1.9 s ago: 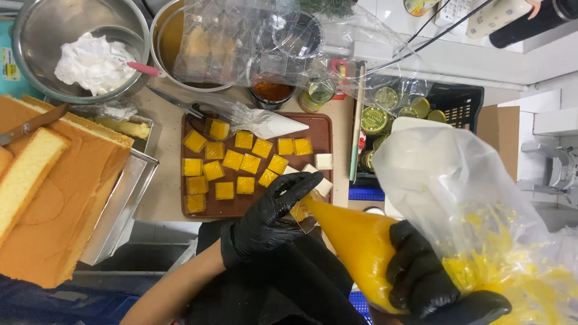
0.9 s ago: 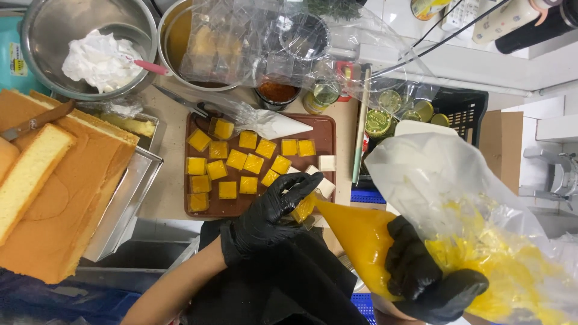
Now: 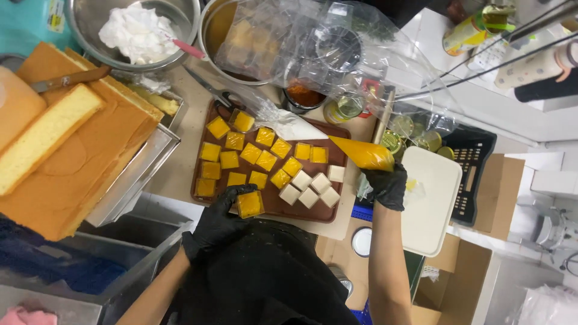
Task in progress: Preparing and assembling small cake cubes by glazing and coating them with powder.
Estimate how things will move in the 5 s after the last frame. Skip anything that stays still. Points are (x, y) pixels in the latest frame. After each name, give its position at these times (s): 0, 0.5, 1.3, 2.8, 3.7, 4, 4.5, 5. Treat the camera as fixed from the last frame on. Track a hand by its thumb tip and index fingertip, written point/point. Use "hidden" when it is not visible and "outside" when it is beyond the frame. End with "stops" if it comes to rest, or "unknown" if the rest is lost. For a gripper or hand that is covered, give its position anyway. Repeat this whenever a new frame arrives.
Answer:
piping bag of yellow glaze: (375, 158) (348, 138) (341, 130) stops
clear cube cup of glazed cake: (249, 204) (210, 223) (238, 210) (256, 184) stops
plastic tub of orange powder: (11, 104) (11, 104) (11, 104) (45, 120) (172, 191) (169, 200) (175, 197) (138, 200)
small white plastic spoon: hidden outside outside (46, 140) (188, 183) (198, 187) (214, 193) (262, 188)
left hand: (250, 224)/(253, 189) (217, 239)/(205, 207) (241, 217)/(239, 187) (54, 166)/(10, 134) (165, 210)/(142, 168) (167, 222)/(144, 177) (161, 211)/(149, 177) (120, 215)/(119, 185)
right hand: (429, 184)/(414, 182) (369, 130)/(362, 139) (249, 209)/(250, 206) (90, 156)/(135, 117) (193, 192)/(198, 183) (199, 190)/(202, 182) (221, 199)/(227, 190) (267, 196)/(273, 190)

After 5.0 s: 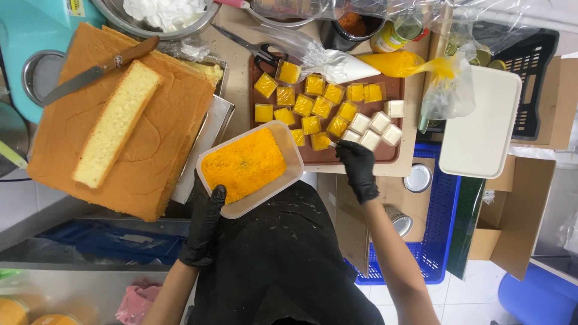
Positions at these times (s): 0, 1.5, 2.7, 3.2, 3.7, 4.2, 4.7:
plastic tub of orange powder: (250, 169) (239, 178) (243, 186) (237, 189) (266, 180) (238, 199) (233, 206)
small white plastic spoon: (330, 143) (308, 139) (280, 148) (277, 126) (273, 143) (268, 162) (273, 147)
left hand: (226, 187)/(211, 160) (218, 194)/(195, 174) (222, 198)/(202, 176) (216, 202)/(198, 179) (246, 197)/(222, 169) (225, 206)/(193, 193) (207, 224)/(196, 207)
right hand: (337, 149)/(342, 143) (314, 145)/(316, 137) (292, 151)/(293, 142) (287, 137)/(286, 130) (252, 167)/(253, 161) (280, 164)/(282, 158) (281, 154)/(281, 146)

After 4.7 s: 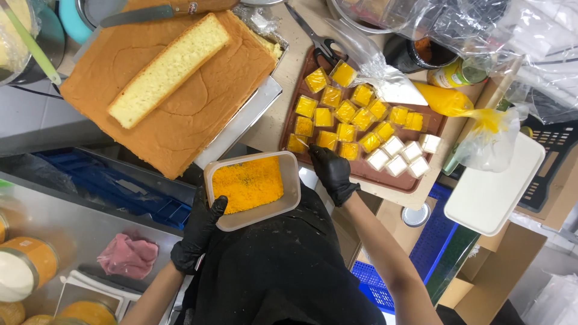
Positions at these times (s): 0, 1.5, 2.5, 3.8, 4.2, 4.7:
plastic tub of orange powder: (252, 190) (269, 173) (287, 170) (299, 162) (286, 153) (261, 152)
small white plastic spoon: (304, 144) (310, 105) (290, 159) (289, 153) (320, 150) (361, 131)
left hand: (227, 200)/(216, 179) (243, 182)/(228, 155) (270, 164)/(243, 144) (274, 169)/(250, 139) (255, 161)/(241, 137) (229, 166)/(216, 143)
right hand: (312, 153)/(314, 145) (316, 116)/(320, 108) (311, 160)/(307, 159) (301, 157)/(297, 156) (337, 155)/(328, 153) (373, 137)/(366, 137)

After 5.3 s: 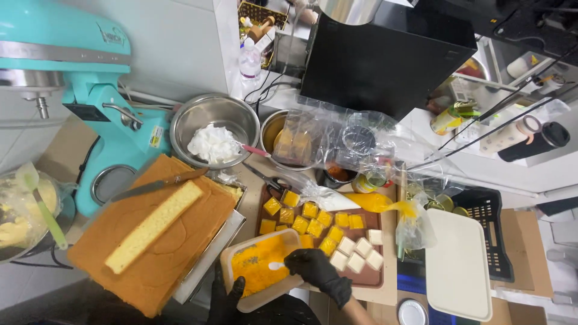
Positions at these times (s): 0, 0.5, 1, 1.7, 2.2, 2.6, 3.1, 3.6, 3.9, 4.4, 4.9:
plastic tub of orange powder: (263, 269) (267, 265) (245, 268) (280, 265) (260, 267) (250, 267) (261, 260) (258, 267) (248, 270) (246, 260) (264, 267)
small white plastic spoon: (276, 265) (278, 261) (312, 225) (306, 234) (301, 240) (293, 213) (285, 228) (275, 248) (285, 210) (276, 214) (247, 263)
left hand: (242, 281)/(223, 261) (240, 274)/(225, 254) (217, 281)/(206, 265) (258, 275)/(238, 251) (236, 277)/(221, 259) (227, 277)/(216, 259) (243, 267)/(225, 243) (234, 275)/(215, 259) (224, 280)/(209, 264) (220, 270)/(205, 255) (244, 264)/(223, 247)
right hand: (291, 263)/(288, 262) (288, 260)/(281, 261) (318, 223)/(315, 222) (275, 276)/(273, 277) (314, 241)/(306, 240) (300, 217)/(300, 215) (273, 254)/(272, 257) (286, 244)/(278, 245) (294, 210)/(290, 210) (291, 216)/(285, 215) (262, 262)/(263, 257)

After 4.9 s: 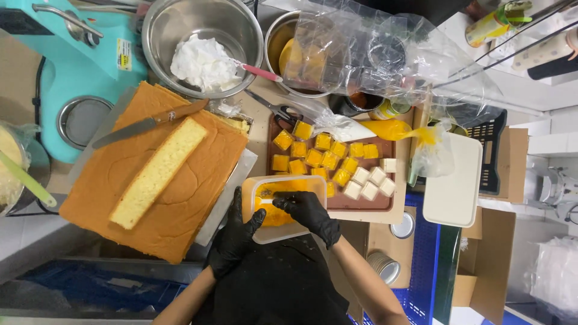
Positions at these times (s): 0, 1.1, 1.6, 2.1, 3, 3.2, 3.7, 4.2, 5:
plastic tub of orange powder: (284, 208) (265, 202) (295, 198) (291, 196) (276, 204) (272, 204) (295, 196) (289, 194) (291, 191)
small white plastic spoon: (263, 201) (251, 200) (276, 189) (269, 205) (301, 135) (294, 151) (275, 195) (318, 180) (311, 181)
black-handled scissors: (275, 108) (259, 111) (266, 110) stops
clear cube cup of glazed cake: (303, 130) (283, 132) (291, 131) stops
left hand: (263, 206)/(236, 186) (249, 218)/(222, 203) (277, 206)/(246, 188) (271, 201)/(246, 187) (222, 215)/(237, 199) (218, 218)/(233, 203) (277, 207)/(247, 187) (269, 197)/(244, 187) (285, 200)/(244, 182)
right hand: (281, 202)/(280, 196) (294, 124)/(294, 120) (279, 195)/(277, 180) (280, 204)/(277, 199) (307, 138)/(307, 132) (305, 139)/(304, 131) (288, 199)/(283, 195) (329, 185)/(327, 178) (327, 182)/(326, 178)

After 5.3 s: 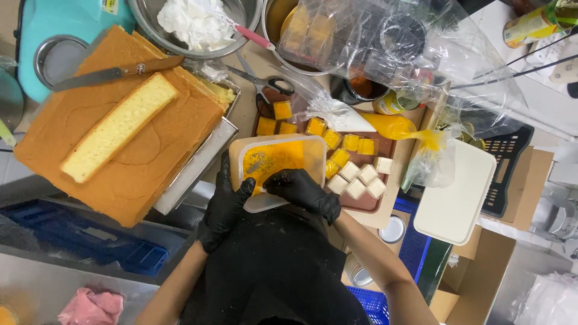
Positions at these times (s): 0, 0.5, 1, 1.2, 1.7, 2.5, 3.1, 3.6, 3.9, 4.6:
plastic tub of orange powder: (277, 172) (264, 171) (258, 168) (263, 170) (286, 178) (276, 164) (290, 181) (294, 182) (282, 171) (282, 173)
small white plastic spoon: (304, 163) (329, 162) (327, 146) (308, 161) (273, 194) (342, 172) (291, 175) (290, 194) (338, 176) (314, 176)
left hand: (252, 182)/(229, 153) (247, 173)/(216, 155) (228, 177)/(217, 152) (241, 178)/(221, 152) (265, 186)/(240, 154) (248, 169)/(238, 144) (271, 174)/(242, 146) (271, 173)/(249, 154) (263, 174)/(235, 151) (260, 175)/(233, 151)
right hand: (270, 188)/(269, 186) (337, 169)/(338, 161) (333, 157)/(334, 148) (324, 168)/(325, 161) (281, 199)/(281, 192) (348, 179)/(349, 174) (304, 188)/(301, 180) (299, 202)/(301, 192) (349, 189)/(350, 181) (333, 184)/(332, 176)

